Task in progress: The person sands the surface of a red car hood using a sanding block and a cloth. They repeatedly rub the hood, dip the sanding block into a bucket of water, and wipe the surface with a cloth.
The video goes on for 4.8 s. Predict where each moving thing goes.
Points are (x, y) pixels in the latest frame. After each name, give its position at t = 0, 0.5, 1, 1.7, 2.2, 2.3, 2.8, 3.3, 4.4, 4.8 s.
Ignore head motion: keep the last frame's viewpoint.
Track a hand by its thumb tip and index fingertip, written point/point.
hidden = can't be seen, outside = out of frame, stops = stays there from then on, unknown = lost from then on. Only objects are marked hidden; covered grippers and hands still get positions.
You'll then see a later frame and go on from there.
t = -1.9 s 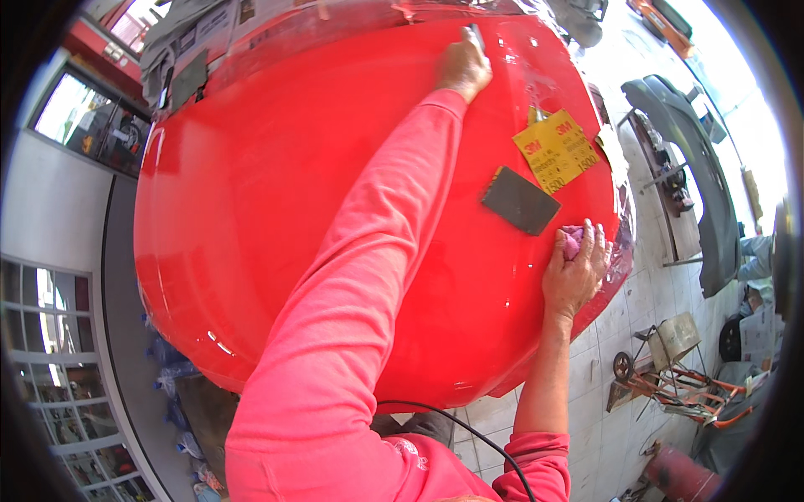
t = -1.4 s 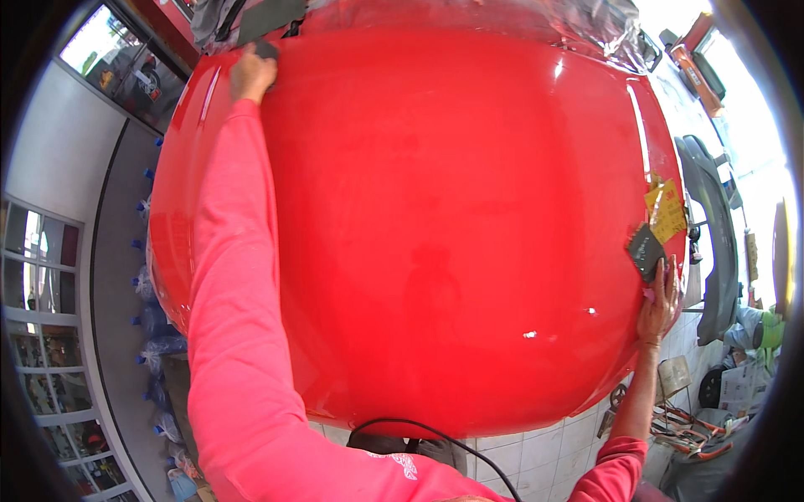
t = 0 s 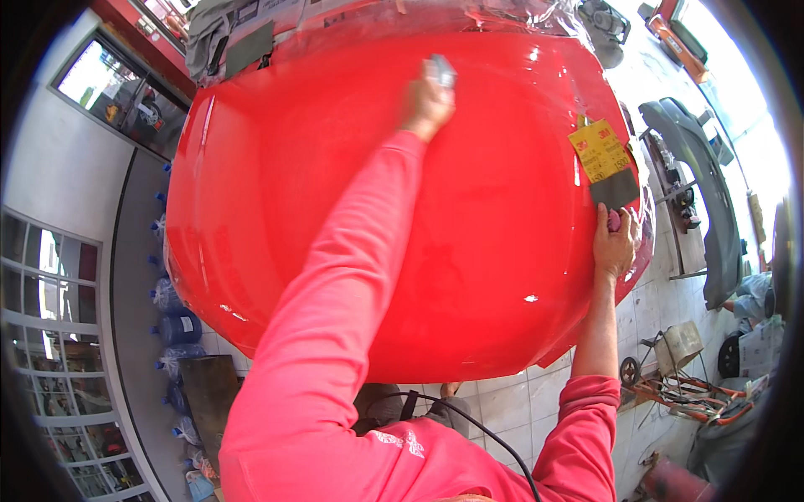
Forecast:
black rubber sanding block: (442, 72) (192, 176) (485, 110) (222, 182) (406, 141) (510, 166) (319, 182) (276, 207) (206, 279) (455, 243)
pink cloth: (613, 220) (622, 238) (604, 227) (545, 397) (500, 465) (493, 474) (501, 455) hidden hidden (482, 487)
left hand: (451, 85)/(431, 65) (194, 183)/(185, 169) (479, 129)/(482, 96) (226, 188)/(210, 176) (409, 154)/(398, 128) (503, 183)/(505, 149) (327, 193)/(298, 167) (286, 225)/(269, 192) (215, 291)/(199, 278) (450, 272)/(444, 254)
right hand: (602, 207)/(620, 211) (607, 226)/(627, 222) (602, 222)/(611, 215) (489, 493)/(490, 491) (476, 478)/(475, 474) (496, 471)/(496, 467) (495, 454)/(496, 453) (467, 478)/(466, 476) (454, 488)/(451, 490) (482, 483)/(480, 482)

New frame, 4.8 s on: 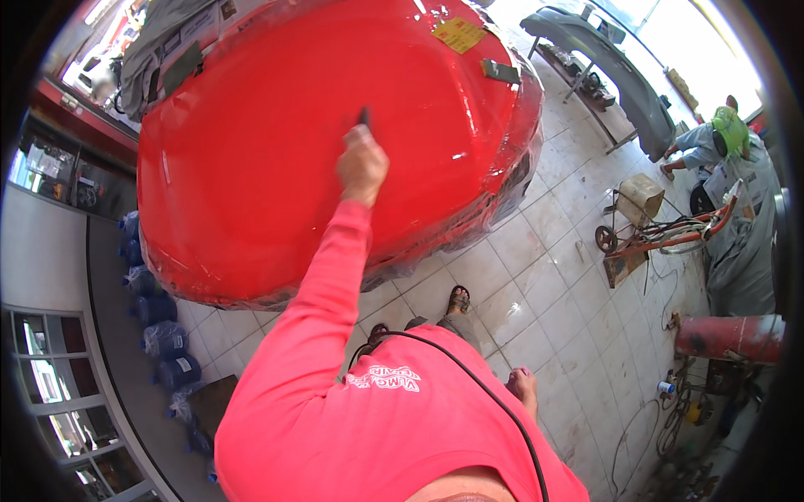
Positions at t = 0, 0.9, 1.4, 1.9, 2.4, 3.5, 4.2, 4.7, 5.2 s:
black rubber sanding block: (364, 119) (218, 257) (487, 170) (248, 284) (310, 356) (395, 20) (495, 2) (403, 160) (397, 92)
pink cloth: (518, 375) (505, 382) (522, 380) (519, 371) (524, 375) (582, 309) (600, 277) (592, 280) (591, 248)
left hand: (369, 141)/(360, 132) (231, 264)/(212, 262) (480, 192)/(475, 175) (261, 290)/(244, 292) (309, 364)/(299, 354) (387, 22)/(388, 10) (487, 8)/(485, 2) (408, 162)/(391, 157) (386, 93)/(389, 84)
right hand: (515, 371)/(513, 371) (500, 379)/(501, 380) (518, 372)/(517, 371) (513, 358)/(511, 362) (520, 363)/(518, 364) (577, 301)/(574, 300) (593, 269)/(591, 271) (585, 272)/(586, 275) (586, 243)/(584, 244)

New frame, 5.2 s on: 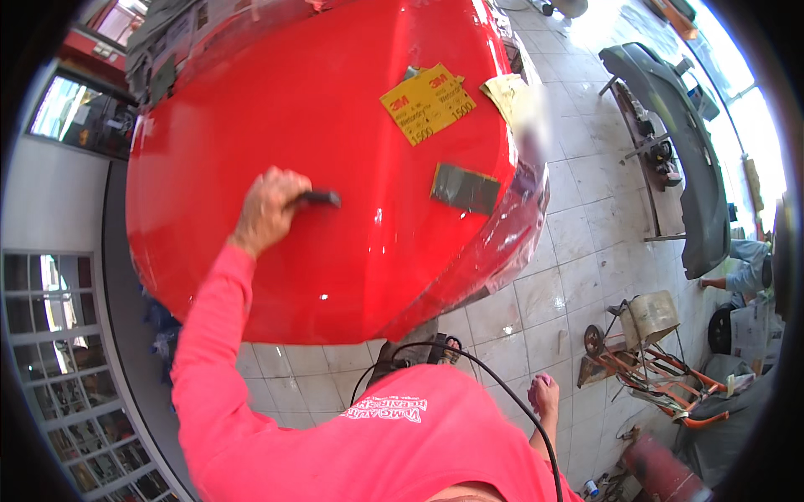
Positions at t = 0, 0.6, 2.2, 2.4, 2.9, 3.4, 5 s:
black rubber sanding block: (315, 198) outside (275, 397) (267, 408) (219, 394) (147, 294) (141, 249)
pink cloth: (539, 387) (511, 430) (444, 426) (411, 400) (302, 384) (251, 342) (201, 349)
left hand: (302, 199)/(305, 189) outside (281, 399)/(276, 391) (266, 409)/(264, 403) (219, 394)/(216, 391) (149, 300)/(143, 292) (140, 240)/(142, 235)
right hand: (536, 379)/(535, 377) (510, 420)/(512, 419) (445, 436)/(447, 433) (402, 407)/(409, 401) (283, 368)/(308, 359) (237, 322)/(266, 318) (201, 338)/(208, 344)

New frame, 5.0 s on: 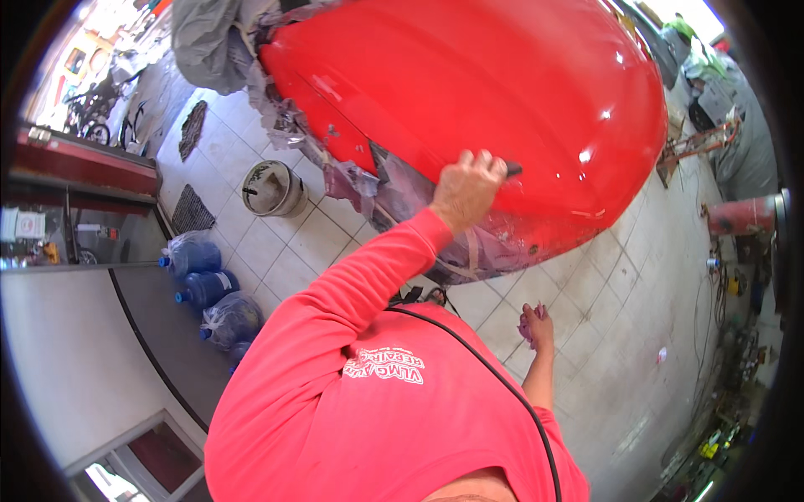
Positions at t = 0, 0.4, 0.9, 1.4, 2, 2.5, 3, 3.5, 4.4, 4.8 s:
black rubber sanding block: (509, 169) (357, 49) (345, 68) outside (563, 137) (595, 196) (395, 22) (454, 54) (585, 217) (505, 205)
pink cloth: (529, 326) (511, 343) (489, 362) (468, 379) (459, 401) (452, 418) (454, 374) (446, 389) (434, 413) (407, 380)
left hand: (478, 167)/(480, 155) (361, 59)/(350, 55) (346, 77)/(338, 70) (356, 11)/outside (548, 143)/(550, 133) (578, 201)/(594, 183) (386, 26)/(396, 2) (442, 65)/(469, 39) (589, 205)/(590, 218) (502, 189)/(515, 208)
right hand: (528, 309)/(530, 312) (482, 366)/(485, 366) (439, 377)/(437, 381) (479, 359)/(476, 368) (422, 390)/(413, 391) (453, 405)/(446, 406) (465, 360)/(459, 368) (421, 379)/(414, 384) (450, 402)/(446, 403) (420, 369)/(415, 372)

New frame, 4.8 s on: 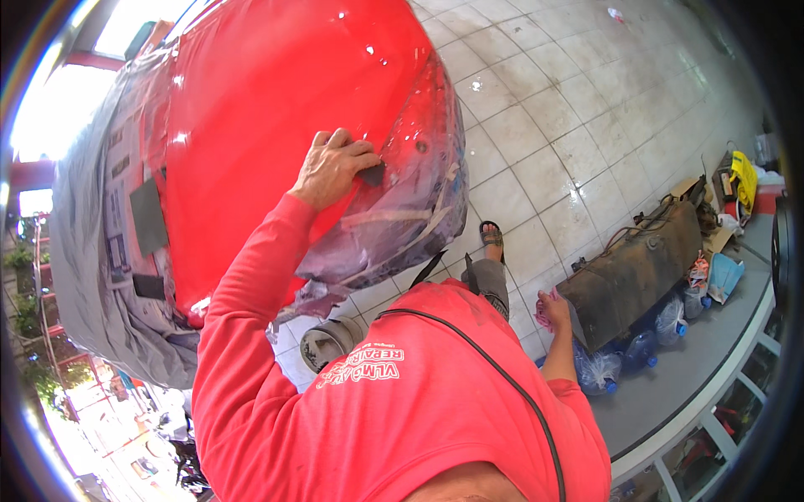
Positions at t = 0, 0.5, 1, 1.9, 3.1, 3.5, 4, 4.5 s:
black rubber sanding block: (369, 172) (257, 296) (218, 282) (173, 205) (189, 167) (210, 306) (270, 378) (293, 378)
pink cloth: (545, 310) (527, 333) (561, 289) (582, 264) (555, 208) (261, 251) (255, 361) (277, 365)
left hand: (352, 172)/(375, 162) (250, 306)/(249, 293) (228, 288)/(210, 287) (182, 206)/(174, 206) (194, 171)/(185, 173) (213, 310)/(202, 301) (272, 384)/(262, 374) (294, 383)/(286, 375)
right hand: (540, 292)/(541, 297) (519, 323)/(524, 332) (543, 284)/(548, 286) (566, 246)/(573, 242) (544, 179)/(541, 191) (243, 241)/(248, 238) (175, 330)/(164, 299) (163, 286)/(151, 255)

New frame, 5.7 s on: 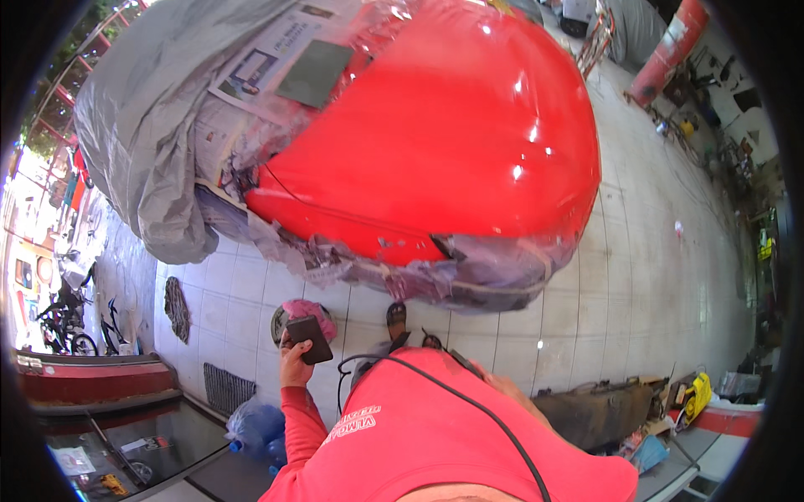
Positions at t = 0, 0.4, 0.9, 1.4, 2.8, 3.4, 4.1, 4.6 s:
black rubber sanding block: (309, 340) (333, 344) (307, 338) (254, 353) (216, 369) (241, 435) (221, 371) (230, 322)
pink cloth: (308, 312) (337, 318) (308, 312) (251, 331) (213, 350) (229, 425) (216, 352) (234, 309)
black smartphone: (466, 364) (441, 371) (381, 398) (319, 213) (238, 125) stops
left hand: (307, 344)/(299, 324) (331, 349)/(326, 328) (305, 341)/(302, 322) (252, 357)/(244, 344) (216, 372)/(211, 360) (239, 433)/(232, 424) (222, 371)/(217, 359) (226, 327)/(232, 316)
right hand: (477, 375)/(459, 363) (459, 375)/(443, 367) (406, 421)/(381, 389) (335, 179)/(322, 187) (274, 86)/(278, 85) (373, 209)/(413, 170) (390, 212)/(411, 169) (405, 209)/(421, 180)

